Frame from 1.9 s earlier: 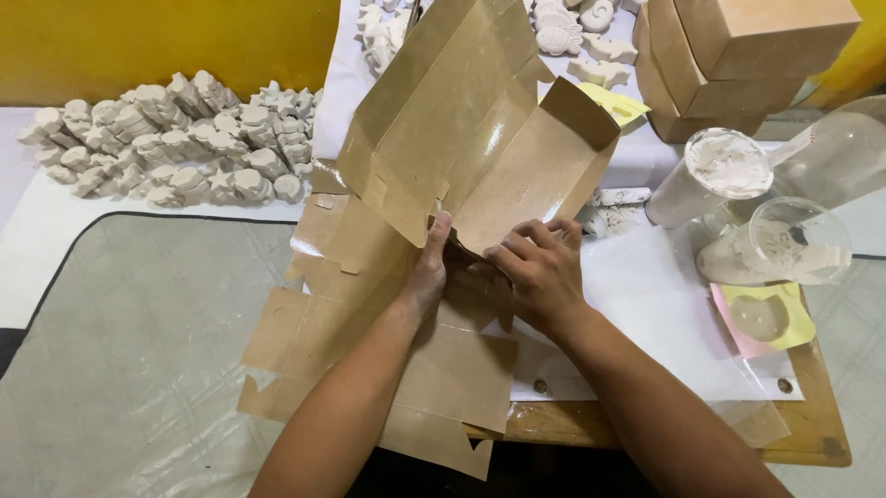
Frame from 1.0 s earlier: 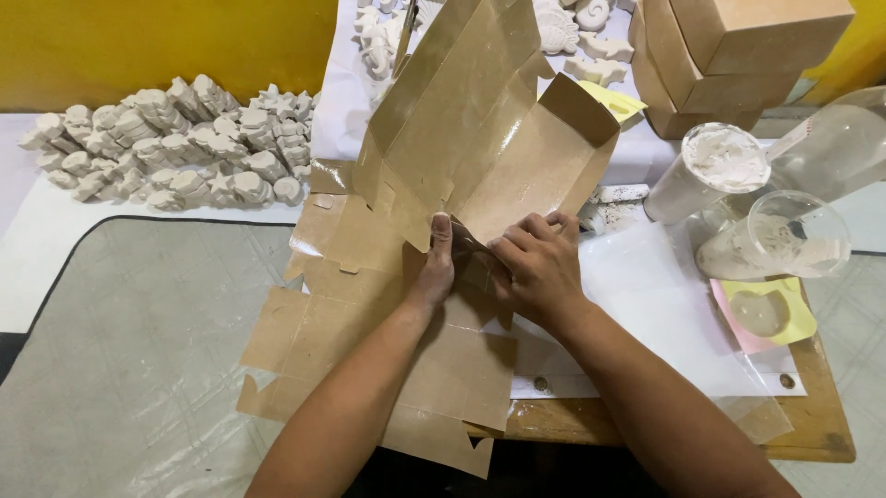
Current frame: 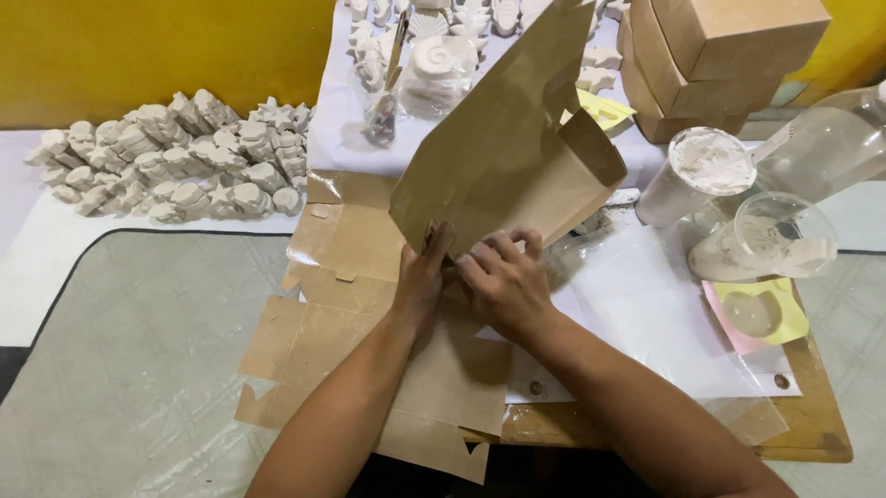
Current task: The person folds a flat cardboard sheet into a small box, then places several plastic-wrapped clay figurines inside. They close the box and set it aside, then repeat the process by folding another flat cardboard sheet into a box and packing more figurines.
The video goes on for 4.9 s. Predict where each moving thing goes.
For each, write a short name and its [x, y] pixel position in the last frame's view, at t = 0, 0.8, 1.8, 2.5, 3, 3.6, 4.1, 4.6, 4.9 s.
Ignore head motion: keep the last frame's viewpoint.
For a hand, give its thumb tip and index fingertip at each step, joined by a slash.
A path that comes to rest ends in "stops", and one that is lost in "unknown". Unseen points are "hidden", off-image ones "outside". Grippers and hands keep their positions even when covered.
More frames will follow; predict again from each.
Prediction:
brown cardboard box with hinged lid: [515, 173] [469, 184] [420, 175] [422, 197] [443, 180] [494, 170] [498, 155] [504, 151] [506, 150]
left hand: [450, 226]/[456, 233] [376, 180]/[396, 180] [310, 202]/[369, 171] [310, 199]/[377, 172] [318, 189]/[400, 170] [392, 199]/[427, 199] [492, 258]/[481, 224] [463, 236]/[459, 213] [488, 234]/[477, 229]
right hand: [460, 264]/[463, 266] [553, 211]/[552, 174] [513, 233]/[502, 202] [488, 275]/[473, 261] [505, 280]/[489, 277] [519, 264]/[516, 268] [525, 239]/[530, 241] [535, 234]/[538, 230] [537, 233]/[537, 235]

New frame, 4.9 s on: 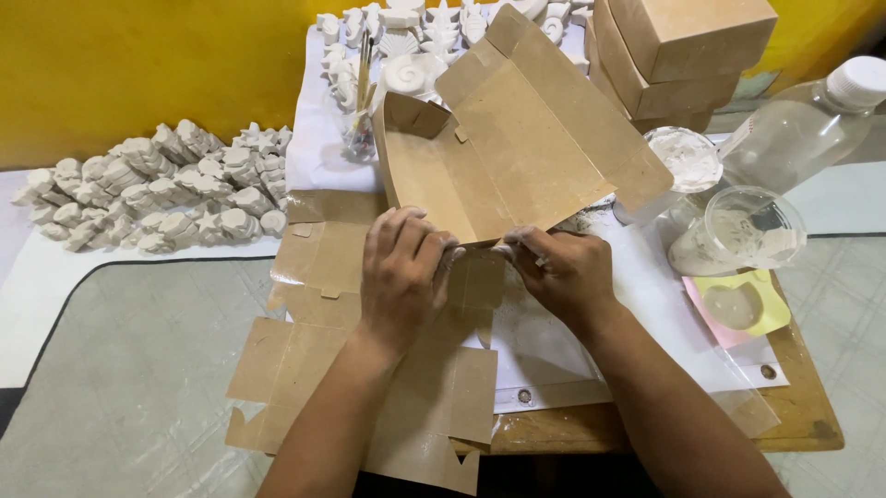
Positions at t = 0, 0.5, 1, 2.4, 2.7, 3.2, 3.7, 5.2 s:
brown cardboard box with hinged lid: [473, 163] [479, 159] [478, 156] [467, 152] [452, 158] [477, 161] [528, 139] [434, 209]
left hand: [461, 247]/[450, 242] [476, 246]/[465, 242] [476, 251]/[467, 248] [473, 247]/[461, 248] [471, 244]/[460, 246] [515, 262]/[511, 259] [340, 196]/[338, 182] [351, 227]/[366, 218]
right hand: [511, 243]/[511, 244] [511, 240]/[522, 234] [506, 247]/[511, 248] [507, 244]/[507, 216] [502, 243]/[504, 230] [526, 226]/[525, 213] [592, 192]/[592, 175] [543, 209]/[562, 205]

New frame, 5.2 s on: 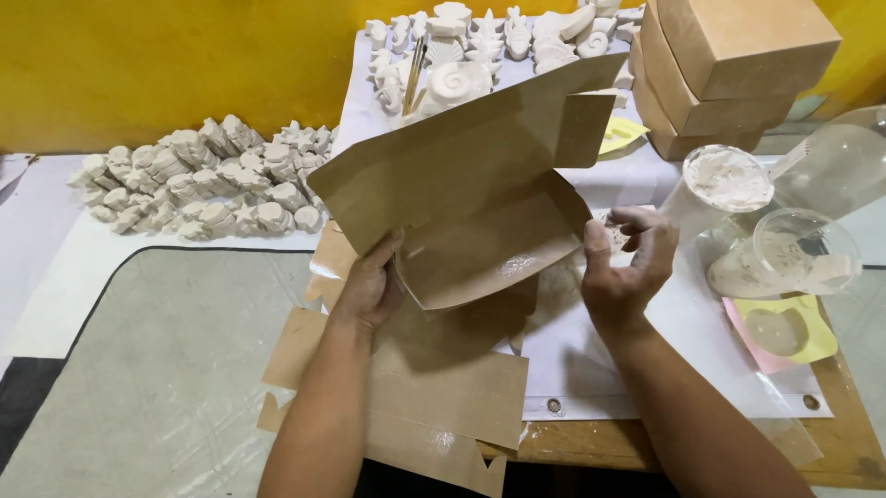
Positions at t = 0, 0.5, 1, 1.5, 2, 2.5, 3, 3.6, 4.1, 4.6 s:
brown cardboard box with hinged lid: [478, 214] [499, 222] [500, 226] [497, 224] [493, 225] [453, 226] [456, 259] [461, 304] [454, 286] [457, 285]
left hand: [396, 227]/[410, 219] [425, 232]/[435, 219] [419, 225]/[433, 222] [416, 236]/[427, 243] [423, 240]/[434, 240] [377, 228]/[384, 233] [372, 245]/[385, 263] [376, 265]/[378, 260] [373, 275]/[367, 286] [375, 271]/[370, 285]
right hand: [593, 221]/[612, 218] [446, 294]/[448, 281] [423, 291]/[432, 287] [425, 287]/[437, 283] [418, 292]/[427, 287] [478, 304]/[471, 301] [551, 326]/[545, 316] [520, 111]/[525, 109] [445, 119]/[440, 60] [450, 116]/[448, 65]

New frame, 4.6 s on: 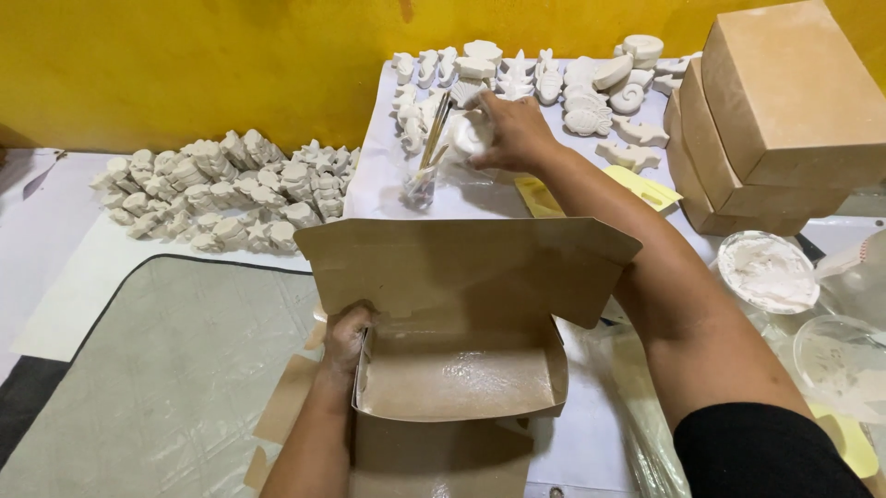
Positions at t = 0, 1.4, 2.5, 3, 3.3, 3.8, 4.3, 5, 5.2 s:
brown cardboard box with hinged lid: [461, 339] [487, 324] [473, 354] [475, 355] [473, 350] [470, 336] [475, 329] [470, 345] [473, 345]
plastic-wrapped white spiral shell figurine: [472, 134] [409, 350] [407, 363] stops
plastic-wrapped cream spiral shell figurine: hidden [460, 147] [461, 140] [461, 128] [500, 66] [450, 382] [453, 354] [462, 367] [462, 367]
left hand: [377, 317]/[371, 332] [406, 295]/[416, 297] [384, 309]/[381, 301] [386, 306]/[382, 302] [385, 309]/[368, 313] [384, 298]/[387, 286] [391, 296]/[380, 293] [387, 309]/[367, 307] [370, 308]/[373, 304]
right hand: [467, 165]/[468, 113] [414, 385]/[416, 319] [450, 171]/[472, 122] [447, 159]/[459, 106] [491, 112]/[494, 45] [454, 421]/[428, 343] [450, 393]/[448, 320] [438, 352]/[438, 314] [472, 104]/[472, 103]

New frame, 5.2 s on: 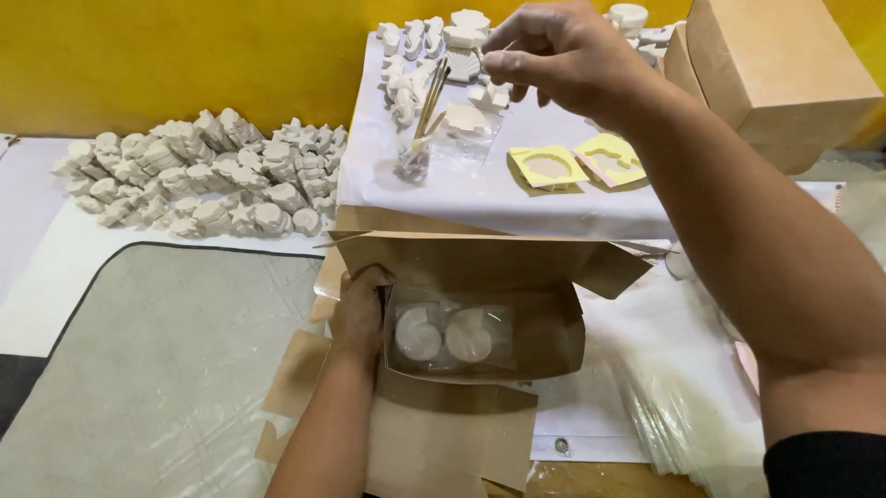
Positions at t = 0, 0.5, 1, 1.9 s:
small clay figurine in clear plastic bag: [465, 120] [458, 116] [464, 114] [555, 134]
left hand: [381, 279]/[381, 275] [394, 269]/[372, 271] [396, 269]/[378, 274] [380, 278]/[386, 279]
right hand: [488, 65]/[486, 63] [459, 144]/[468, 109] [454, 155]/[471, 118] [581, 178]/[572, 105]

